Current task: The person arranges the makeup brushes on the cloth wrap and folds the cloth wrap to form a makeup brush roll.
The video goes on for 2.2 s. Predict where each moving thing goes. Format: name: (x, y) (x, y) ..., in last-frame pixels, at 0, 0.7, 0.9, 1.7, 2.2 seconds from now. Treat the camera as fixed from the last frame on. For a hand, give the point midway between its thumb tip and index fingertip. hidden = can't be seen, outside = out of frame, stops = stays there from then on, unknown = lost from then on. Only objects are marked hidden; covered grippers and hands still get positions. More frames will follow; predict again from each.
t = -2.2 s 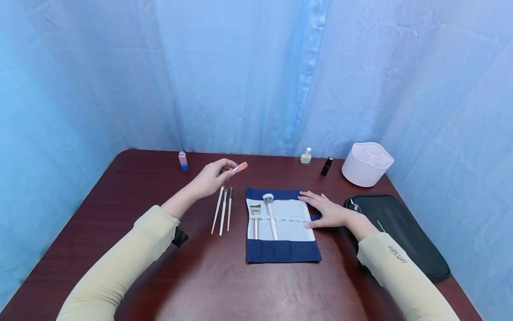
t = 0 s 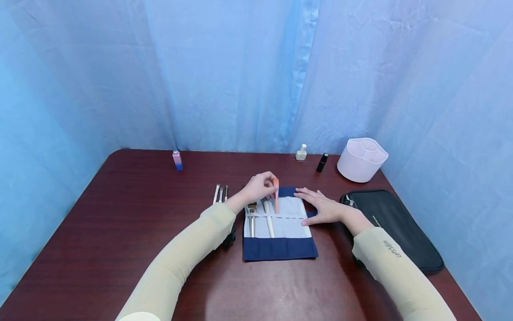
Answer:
small pink makeup brush: (277, 196) (277, 209) (277, 215) (277, 221) (278, 222)
left hand: (282, 185) (282, 197) (282, 202) (283, 209) (270, 193)

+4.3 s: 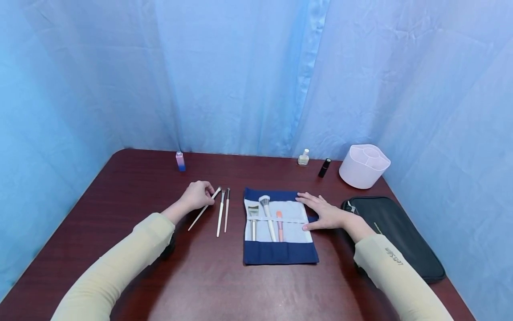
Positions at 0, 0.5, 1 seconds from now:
thin white brush with pale tip: (204, 209) (204, 204) (210, 189)
left hand: (217, 197) (218, 192) (223, 174)

